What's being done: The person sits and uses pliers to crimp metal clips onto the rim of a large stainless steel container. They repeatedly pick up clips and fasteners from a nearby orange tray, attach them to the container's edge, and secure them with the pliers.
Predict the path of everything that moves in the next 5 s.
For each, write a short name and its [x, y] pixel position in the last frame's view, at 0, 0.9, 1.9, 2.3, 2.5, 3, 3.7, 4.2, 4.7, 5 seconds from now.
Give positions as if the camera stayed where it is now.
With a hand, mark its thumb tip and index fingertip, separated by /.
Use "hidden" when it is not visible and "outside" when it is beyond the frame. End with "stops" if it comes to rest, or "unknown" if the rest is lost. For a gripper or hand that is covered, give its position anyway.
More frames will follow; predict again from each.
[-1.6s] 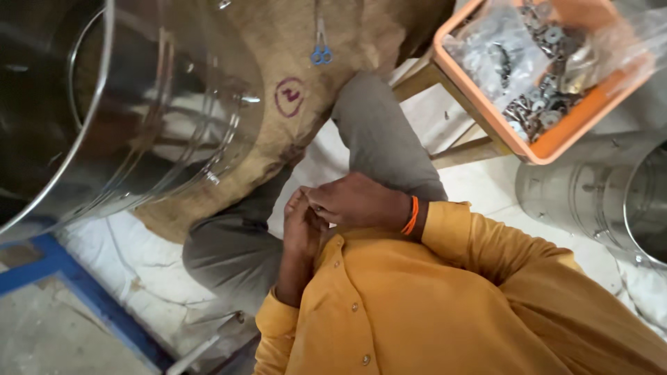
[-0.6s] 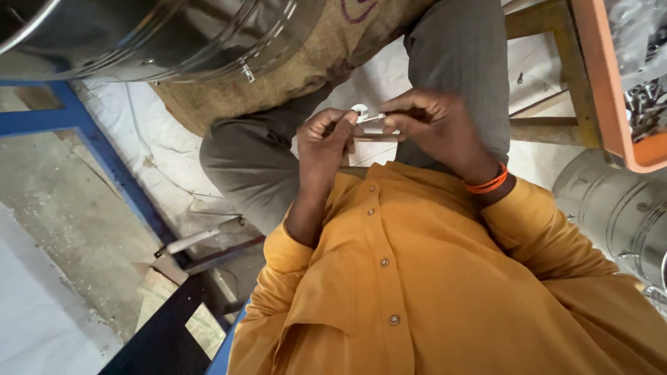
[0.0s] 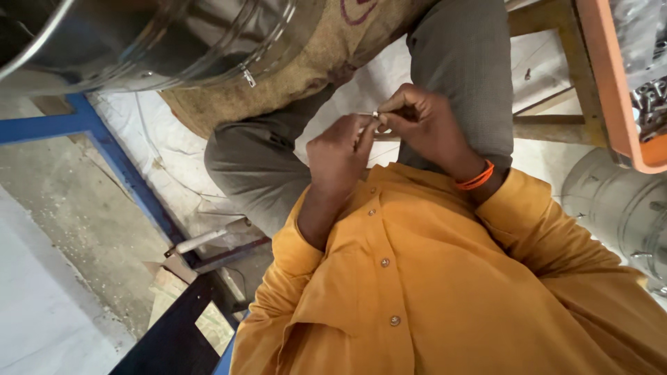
metal lug bolt: [373, 115] hidden outside outside outside outside outside outside outside outside
left hand: [375, 122]/[369, 121] [317, 146]/[328, 143] outside outside outside outside outside outside outside outside
right hand: [381, 117]/[384, 115] outside outside outside outside outside outside outside outside outside

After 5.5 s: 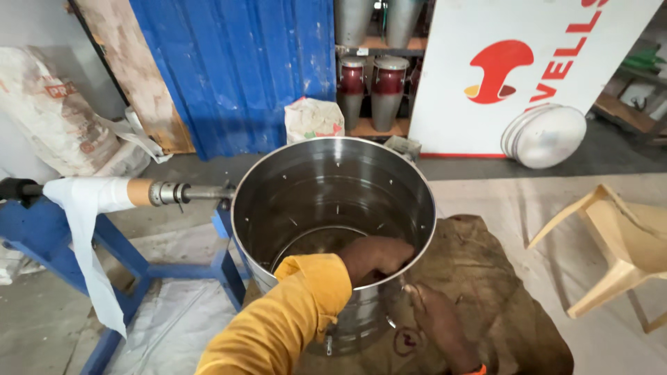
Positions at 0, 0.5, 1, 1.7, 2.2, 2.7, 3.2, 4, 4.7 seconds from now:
metal lug bolt: [406, 286] [411, 286] [410, 288] [412, 285] [411, 284] [413, 281] [407, 281] [401, 281] [395, 276]
left hand: [401, 278]/[403, 267] [406, 268]/[405, 266] [406, 263]/[408, 261] [404, 258]/[407, 257] [389, 266]/[399, 261] [391, 270]/[405, 266] [396, 269]/[405, 263] stops

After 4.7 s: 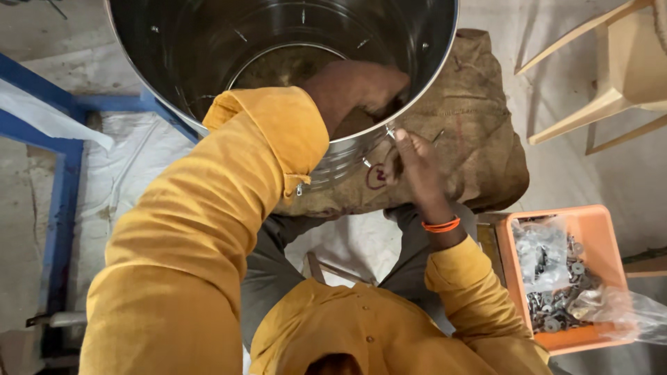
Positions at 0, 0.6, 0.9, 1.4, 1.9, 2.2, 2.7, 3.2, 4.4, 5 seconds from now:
large stainless steel drum shell: [287, 57] [287, 57] [287, 57] [334, 54] [362, 42] [364, 41] [358, 36] [343, 31] [411, 136] [407, 139]
metal lug bolt: [390, 131] [391, 133] [386, 131] [400, 127] [400, 127] [441, 86] [444, 84] [438, 75] [527, 126] [527, 126]
left hand: [390, 118]/[400, 107] [397, 114]/[401, 102] [401, 102]/[402, 91] [262, 153]/[245, 121] [326, 160]/[288, 162] [342, 154]/[306, 161] [344, 155]/[304, 163] [342, 147]/[306, 155] [310, 182]/[295, 151] [309, 183]/[294, 153]
right hand: [396, 137]/[392, 150] [394, 135]/[396, 149] [401, 139]/[386, 152] [456, 216]/[451, 220] [435, 118]/[442, 110] [431, 95]/[444, 90] [430, 87]/[428, 102] [424, 75]/[416, 99] [568, 308]/[565, 306] [547, 297]/[553, 295]

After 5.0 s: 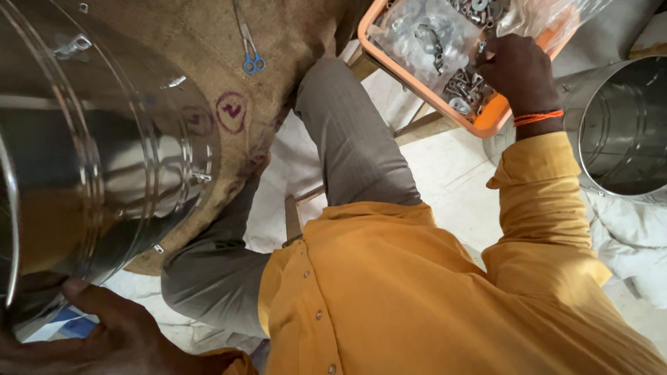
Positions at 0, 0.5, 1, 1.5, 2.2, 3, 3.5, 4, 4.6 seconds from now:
large stainless steel drum shell: [99, 151] [93, 147] [95, 144] [86, 147] stops
round metal washer: hidden hidden hidden hidden hidden hidden [280, 215] [276, 209] [274, 193]
left hand: [85, 302]/outside [88, 300]/outside [84, 290]/outside [176, 257]/[153, 255] [260, 223]/[259, 215] [277, 196]/[283, 201] [280, 213]/[282, 206] [275, 209]/[275, 200] [267, 195]/[274, 191]
right hand: [479, 61]/[483, 52] [485, 48]/[485, 36] [504, 42]/[493, 39] [484, 56]/[487, 49] [499, 19]/[495, 30] [415, 68]/[399, 70] [489, 55]/[495, 51] [487, 54]/[495, 48] [417, 85]/[419, 80]

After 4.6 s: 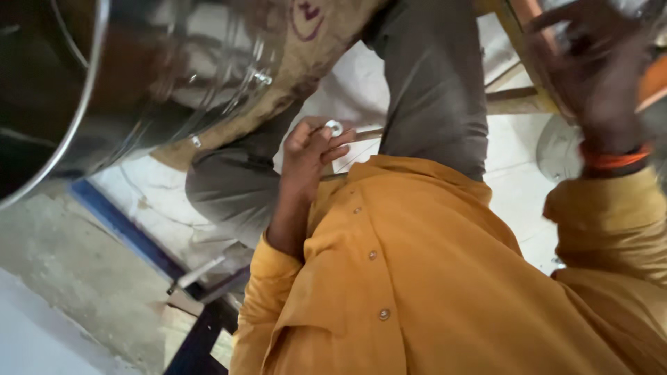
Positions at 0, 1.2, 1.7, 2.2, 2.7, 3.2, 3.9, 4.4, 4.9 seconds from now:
large stainless steel drum shell: [120, 73] [120, 73] [120, 73] [120, 73] [120, 73] [120, 73] outside outside outside
round metal washer: [333, 128] [319, 123] [323, 129] [336, 134] [331, 118] outside [263, 9] [192, 14] outside
metal lug bolt: hidden [339, 118] [339, 122] [331, 135] [327, 119] outside [264, 10] [194, 14] outside
left hand: [327, 127]/[333, 126] [313, 129]/[313, 132] [316, 132]/[318, 136] [324, 136]/[327, 137] [306, 149]/[312, 146] [292, 169]/[296, 155] outside outside outside
right hand: [539, 48]/[544, 42] [348, 124]/[336, 114] [352, 119]/[343, 114] [347, 129]/[341, 123] [346, 116]/[341, 112] outside [278, 16]/[263, 3] [214, 9]/outside outside

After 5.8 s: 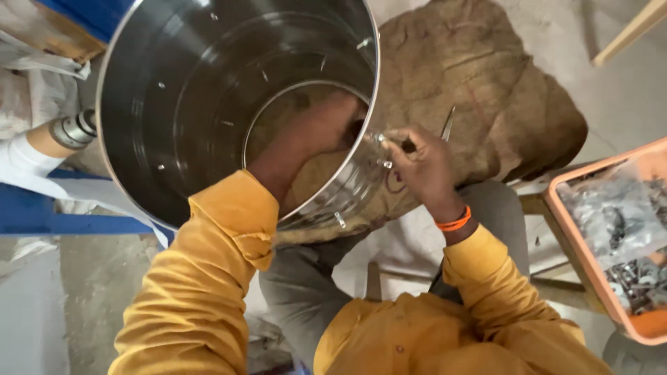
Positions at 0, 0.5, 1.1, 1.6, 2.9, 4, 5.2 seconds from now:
metal lug bolt: [380, 138] [383, 146] [380, 147] [369, 160] [367, 157] [374, 148] [377, 149]
left hand: [355, 138]/[363, 120] [367, 132]/[367, 130] [368, 126]/[373, 124] [371, 125]/[379, 118] [383, 95]/[389, 91] [376, 113]/[384, 101] [384, 110]/[392, 101]
right hand: [386, 144]/[388, 137] [387, 148]/[388, 144] [381, 153]/[387, 147] [371, 162]/[383, 157] [362, 162]/[377, 161] [368, 147]/[377, 163] [372, 148]/[382, 162]

